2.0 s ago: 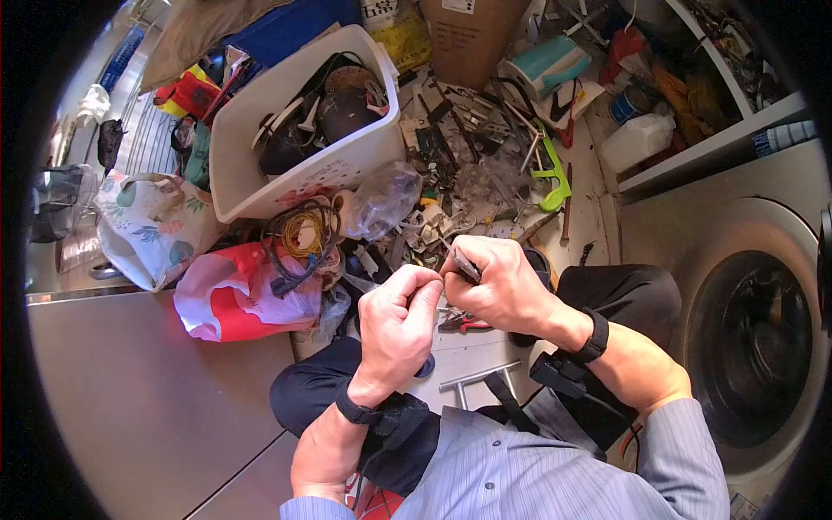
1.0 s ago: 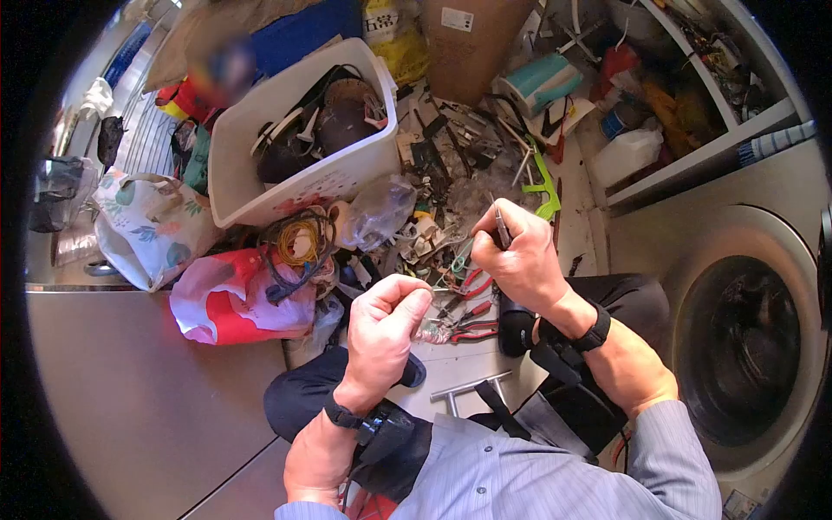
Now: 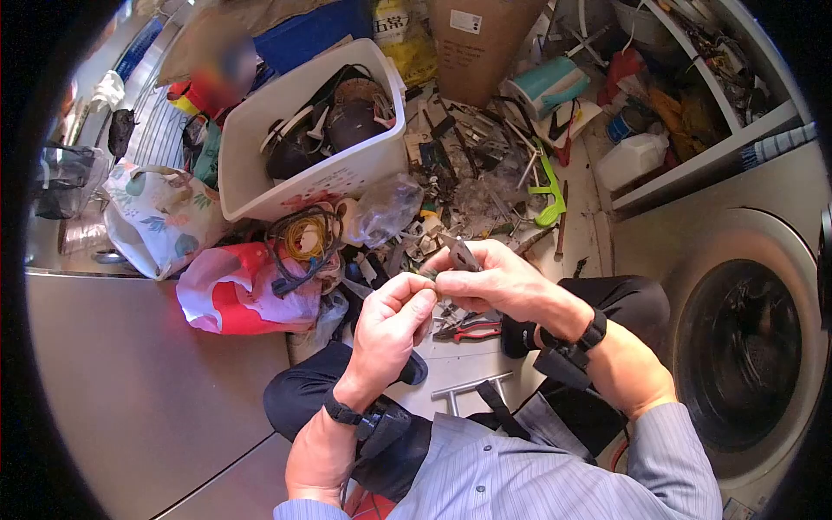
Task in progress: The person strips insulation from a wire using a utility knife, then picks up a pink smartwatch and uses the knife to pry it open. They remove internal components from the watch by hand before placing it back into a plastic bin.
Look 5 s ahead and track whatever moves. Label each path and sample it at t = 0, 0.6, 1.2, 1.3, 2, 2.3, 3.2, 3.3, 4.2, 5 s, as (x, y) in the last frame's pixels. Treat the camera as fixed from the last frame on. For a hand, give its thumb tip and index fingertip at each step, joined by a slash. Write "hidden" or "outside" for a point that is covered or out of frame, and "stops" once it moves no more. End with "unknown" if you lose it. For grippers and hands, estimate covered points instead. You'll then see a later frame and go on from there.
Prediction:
metal utility knife: (463, 256) (493, 231) (503, 222) (493, 232) (472, 282) (468, 250) (481, 238) (479, 237) (479, 246) (482, 256)
thin green wire with bare copper coil: (434, 281) (423, 262) (424, 264) (423, 267) (417, 286) (415, 271) (439, 276) (437, 276) (440, 272) (430, 283)
left hand: (432, 292)/(440, 297) (384, 282)/(400, 283) (377, 275)/(394, 276) (374, 272)/(390, 273) (393, 280)/(409, 279) (384, 271)/(402, 269) (391, 266)/(407, 273) (389, 265)/(405, 272) (390, 258)/(407, 265) (379, 258)/(394, 263)
right hand: (439, 276)/(430, 284) (463, 234)/(463, 250) (488, 214)/(477, 226) (469, 230)/(460, 239) (434, 275)/(442, 260) (433, 263)/(443, 262) (445, 240)/(442, 268) (445, 237)/(441, 266) (450, 266)/(453, 267) (465, 257)/(456, 244)

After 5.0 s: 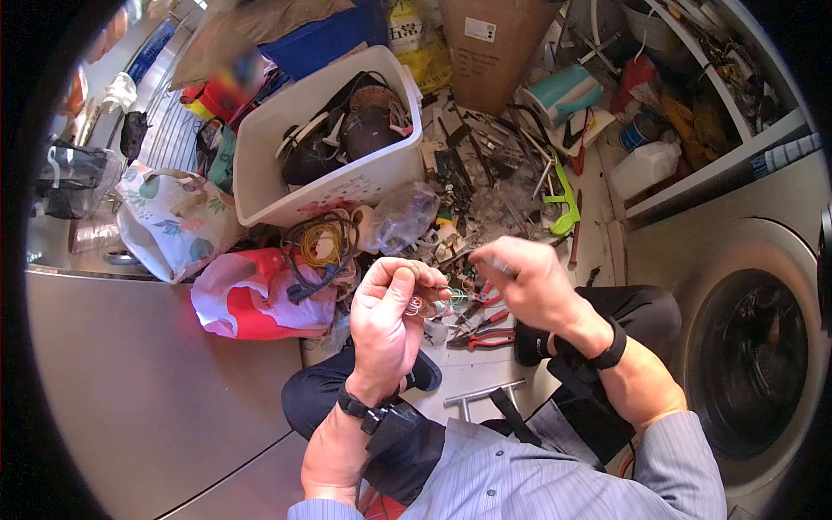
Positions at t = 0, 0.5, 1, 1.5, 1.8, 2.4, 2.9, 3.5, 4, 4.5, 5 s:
metal utility knife: (502, 268) (490, 276) (503, 257) (493, 285) (495, 284) (482, 307) (483, 300) (519, 253) (490, 301) (532, 251) (510, 267)
thin green wire with bare copper coil: (452, 295) (459, 290) (461, 286) (461, 290) (459, 290) (459, 294) (464, 296) (465, 297) (469, 321) (474, 301) (465, 294)
left hand: (402, 269)/(417, 275) (426, 273)/(436, 274) (422, 275)/(434, 279) (449, 286)/(453, 281) (456, 294)/(462, 292) (451, 299)/(452, 296) (464, 304)/(463, 306) (453, 305)/(455, 307) (458, 311)/(455, 315) (461, 303)/(466, 306) (456, 297)/(459, 296)
right hand: (486, 269)/(477, 256) (478, 284)/(477, 269) (473, 265)/(473, 275) (470, 286)/(467, 276) (473, 291)/(468, 278) (481, 305)/(469, 285) (474, 308)/(483, 290) (486, 262)/(480, 262) (473, 308)/(476, 297) (497, 263)/(495, 262) (472, 285)/(469, 277)

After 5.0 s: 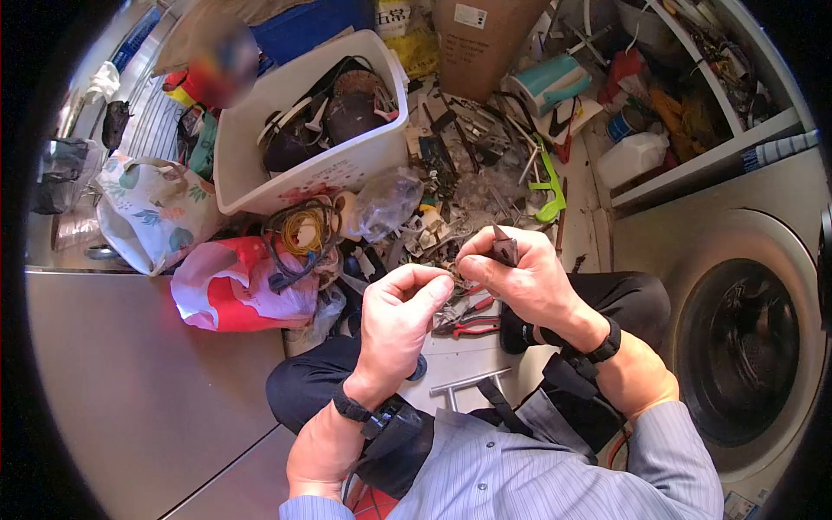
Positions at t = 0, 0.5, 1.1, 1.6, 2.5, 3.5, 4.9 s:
metal utility knife: (504, 250) (500, 272) (507, 262) (505, 268) (503, 262) (519, 232) (497, 255)
left hand: (448, 280)/(450, 280) (452, 278)/(453, 282) (412, 263)/(423, 274) (467, 291)/(452, 264) (417, 260)/(430, 258) (431, 271)/(442, 278) (437, 277)/(448, 281)
right hand: (465, 267)/(461, 260) (465, 278)/(466, 269) (476, 260)/(480, 263) (472, 271)/(474, 269) (473, 270)/(475, 273) (483, 242)/(484, 249) (465, 275)/(465, 279)

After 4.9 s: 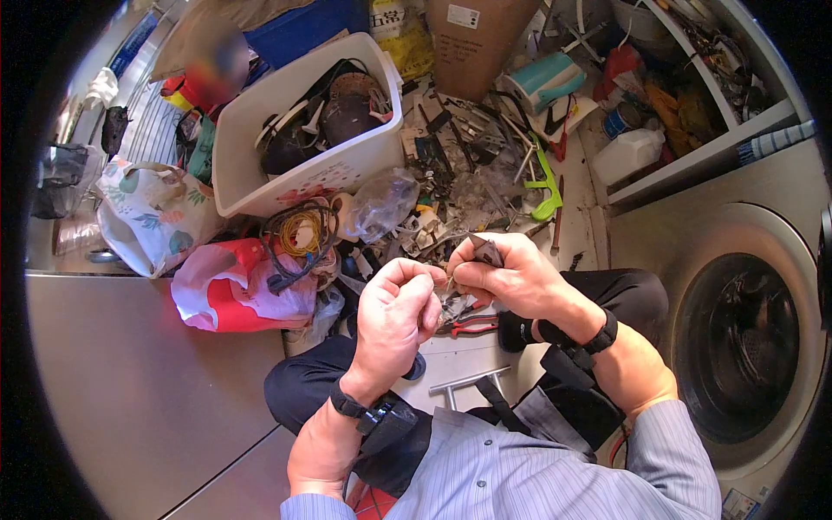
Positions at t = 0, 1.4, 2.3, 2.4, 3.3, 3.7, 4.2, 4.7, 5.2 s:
metal utility knife: (486, 252) (491, 249) (487, 268) (489, 278) (464, 317) (486, 274) (489, 255) (494, 257) (498, 268)
thin green wire with bare copper coil: (447, 282) (443, 265) (447, 277) (446, 271) (443, 298) (450, 288) (447, 276) (459, 292) (447, 291)
left hand: (427, 275)/(438, 279) (446, 284)/(435, 256) (440, 286)/(452, 283) (435, 281)/(447, 281) (442, 295)/(453, 298) (440, 289)/(451, 299) (432, 285)/(445, 295) (442, 301)/(453, 314) (433, 290)/(445, 303)
right hand: (455, 273)/(456, 277) (462, 256)/(461, 272) (458, 270)/(461, 256) (458, 277)/(461, 262) (462, 307)/(454, 294) (455, 276)/(457, 282) (458, 262)/(448, 268) (471, 248)/(472, 247) (459, 286)/(440, 247)

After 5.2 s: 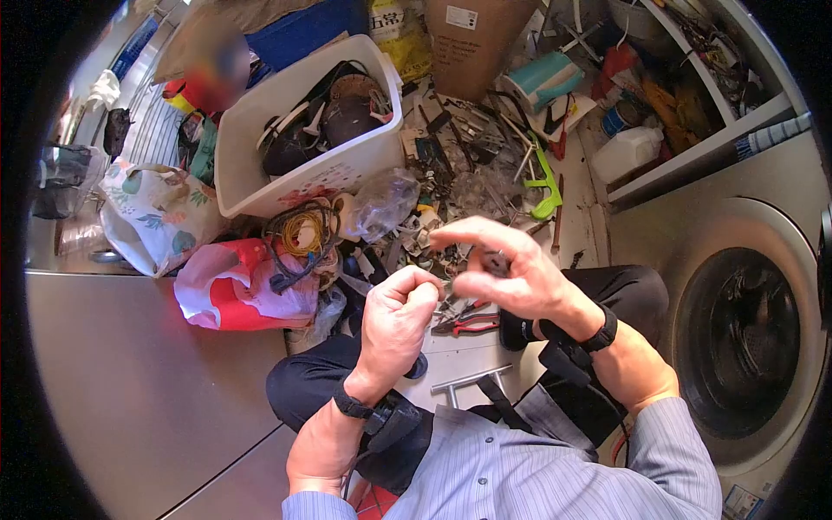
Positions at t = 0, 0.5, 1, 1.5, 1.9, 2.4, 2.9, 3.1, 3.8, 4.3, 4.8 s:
metal utility knife: (495, 263) (501, 242) (508, 236) (506, 237) (509, 240) (508, 244) (495, 255) (502, 248) (517, 228) (513, 233) (490, 268)
thin green wire with bare copper coil: (446, 286) (441, 269) (452, 273) (459, 278) (460, 274) (457, 267) (447, 271) (451, 262) (417, 237) (442, 260) (437, 272)
left hand: (432, 285)/(444, 297) (416, 279)/(423, 289) (414, 268)/(443, 286) (440, 282)/(451, 286) (441, 280)/(446, 281) (435, 281)/(449, 282) (419, 270)/(428, 271) (411, 270)/(423, 275) (335, 239)/(350, 243) (414, 262)/(422, 269) (416, 272)/(423, 278)
right hand: (457, 281)/(438, 242) (465, 259)/(465, 267) (474, 242)/(474, 254) (474, 242)/(479, 260) (480, 234)/(487, 257) (479, 239)/(484, 259) (465, 265)/(468, 278) (472, 252)/(473, 269) (487, 231)/(491, 247) (474, 232)/(478, 235) (454, 285)/(448, 270)

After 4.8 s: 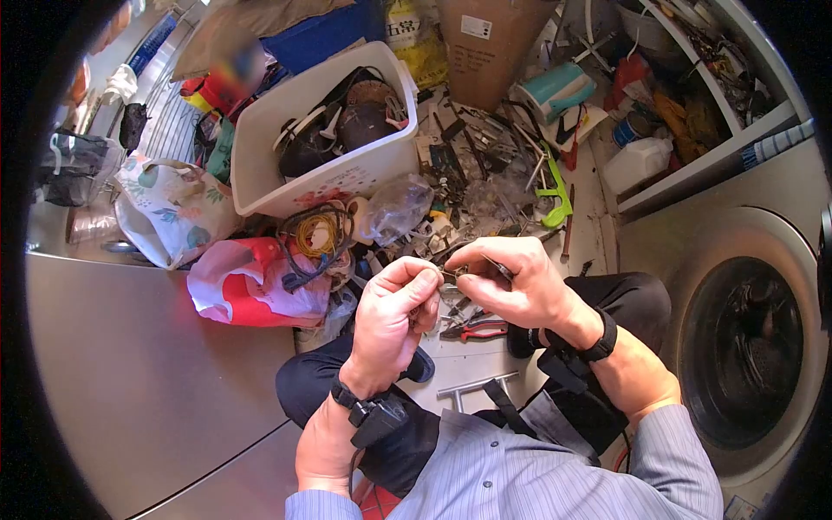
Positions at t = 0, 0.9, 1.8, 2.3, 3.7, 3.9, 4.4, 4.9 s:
metal utility knife: (499, 269) (519, 252) (494, 268) (484, 275) (504, 271) (497, 270) (530, 261) (678, 305)
thin green wire with bare copper coil: (449, 272) (457, 255) (443, 265) (443, 271) (444, 268) (446, 270) (468, 265) (602, 328)
left hand: (429, 272)/(435, 277) (413, 262)/(424, 272) (407, 266)/(423, 267) (420, 273)/(432, 269) (417, 267)/(424, 272) (417, 264)/(425, 272) (428, 267)/(435, 270) (562, 357)/(569, 355)
right hand: (464, 284)/(459, 271) (504, 250)/(501, 245) (475, 273)/(473, 268) (456, 279)/(457, 261) (470, 274)/(461, 266) (465, 269)/(462, 265) (498, 264)/(497, 258) (648, 304)/(647, 295)

